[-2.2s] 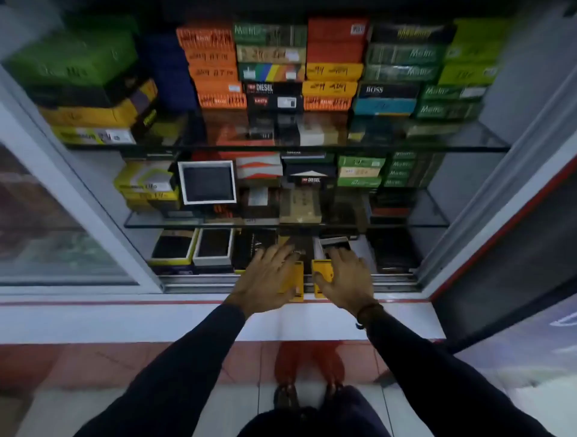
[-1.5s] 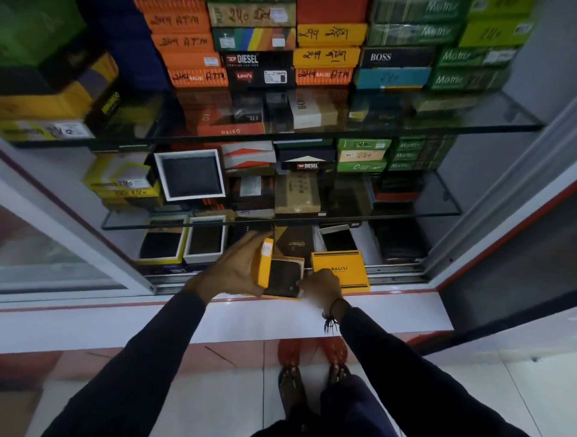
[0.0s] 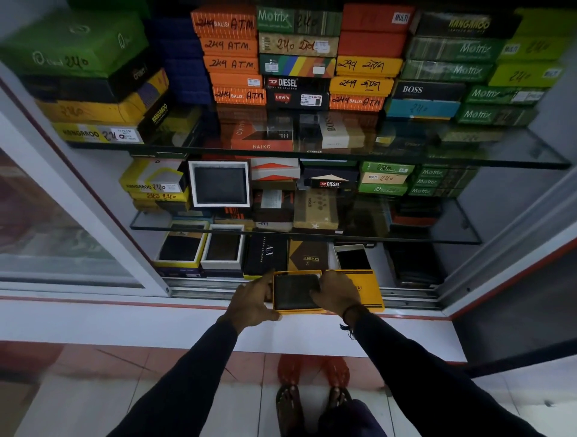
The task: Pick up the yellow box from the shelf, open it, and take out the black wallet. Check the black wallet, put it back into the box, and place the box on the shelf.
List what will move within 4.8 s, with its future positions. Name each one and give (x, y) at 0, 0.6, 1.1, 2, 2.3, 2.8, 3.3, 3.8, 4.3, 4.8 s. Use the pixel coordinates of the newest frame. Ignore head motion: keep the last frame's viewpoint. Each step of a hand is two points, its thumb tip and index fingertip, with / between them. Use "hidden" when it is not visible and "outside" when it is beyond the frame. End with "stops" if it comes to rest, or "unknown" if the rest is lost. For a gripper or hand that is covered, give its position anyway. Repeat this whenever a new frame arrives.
yellow wallet box: (298, 292) (307, 302) stops
black wallet: (296, 291) (297, 280) (309, 266) (315, 265) (306, 265) (310, 269) (292, 281) (291, 279) (292, 279) (303, 279)
left hand: (284, 318)/(273, 268) (281, 312)/(279, 270) (284, 276)/(288, 262) (288, 272)/(292, 270) (286, 274)/(282, 270) (290, 284)/(287, 278) (265, 284)/(273, 281) (263, 284)/(270, 280) (270, 287)/(278, 283) (281, 296)/(280, 270)
right hand: (313, 287)/(320, 285) (308, 273)/(317, 265) (336, 255)/(324, 262) (332, 261)/(327, 259) (336, 257)/(332, 258) (298, 273)/(293, 274) (352, 264)/(350, 264) (324, 273)/(321, 268) (332, 272)/(341, 266) (326, 266)/(313, 274)

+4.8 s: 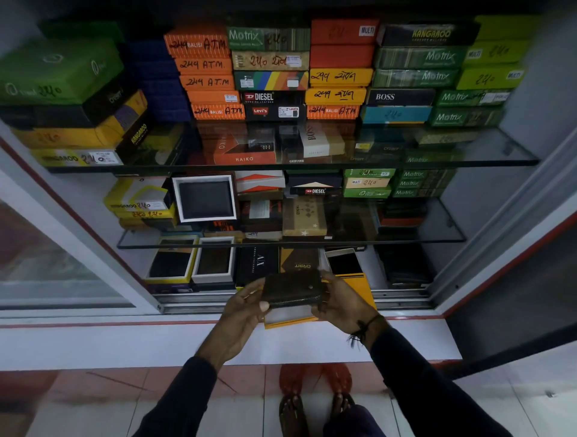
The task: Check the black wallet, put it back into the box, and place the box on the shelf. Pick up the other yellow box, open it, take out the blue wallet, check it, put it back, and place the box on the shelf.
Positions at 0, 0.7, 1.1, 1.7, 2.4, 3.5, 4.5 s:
yellow wallet box: (290, 314) (290, 314) (287, 303) (287, 289) (290, 194) stops
black wallet: (292, 288) (289, 289) (289, 301) (289, 285) (292, 195) stops
yellow wallet box: (353, 294) (353, 294) (353, 294) (353, 294) (353, 294) (366, 289) (323, 298)
blue wallet: hidden hidden hidden hidden hidden (362, 297) (327, 294)
left hand: (272, 306)/(269, 280) (270, 309)/(267, 293) (275, 303)/(269, 303) (272, 287)/(267, 281) (272, 196)/(265, 197) (350, 313)/(352, 249) (298, 326)/(286, 289)
right hand: (315, 273)/(303, 282) (317, 289)/(312, 274) (306, 297)/(309, 297) (308, 277)/(317, 272) (310, 191)/(316, 184) (372, 303)/(374, 314) (355, 293)/(358, 303)

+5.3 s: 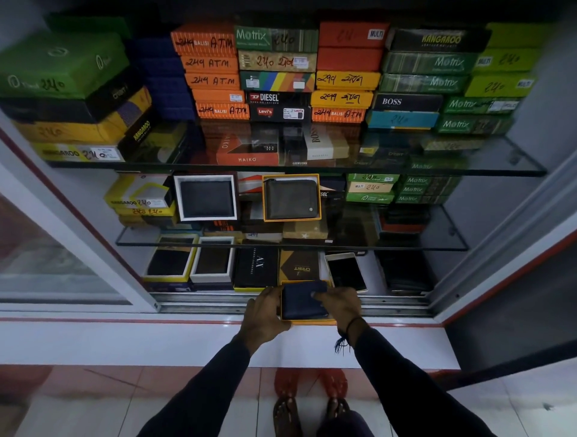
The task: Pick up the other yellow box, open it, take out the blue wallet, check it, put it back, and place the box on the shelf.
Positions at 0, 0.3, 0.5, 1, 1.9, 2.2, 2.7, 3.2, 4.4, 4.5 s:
yellow wallet box: (306, 303) (309, 316) (309, 316) (309, 316) (309, 316) (309, 316) (309, 316) (309, 316) (309, 304) (318, 301)
blue wallet: (304, 300) (308, 293) (313, 289) (305, 286) (287, 283) (281, 290) (316, 299) (295, 294) (306, 302) (314, 300)
left hand: (296, 327)/(287, 293) (294, 324)/(289, 285) (293, 311)/(289, 279) (279, 288)/(291, 296) (273, 296)/(272, 290) (262, 295)/(267, 294) (294, 302)/(303, 297) (274, 314)/(271, 279) (291, 303)/(290, 313) (297, 303)/(296, 309)
right hand: (309, 292)/(320, 298) (321, 287)/(326, 283) (332, 283)/(330, 282) (322, 292)/(309, 293) (287, 288)/(282, 293) (294, 289)/(292, 286) (319, 295)/(310, 290) (324, 295)/(318, 296) (324, 304)/(332, 311) (331, 301)/(338, 304)

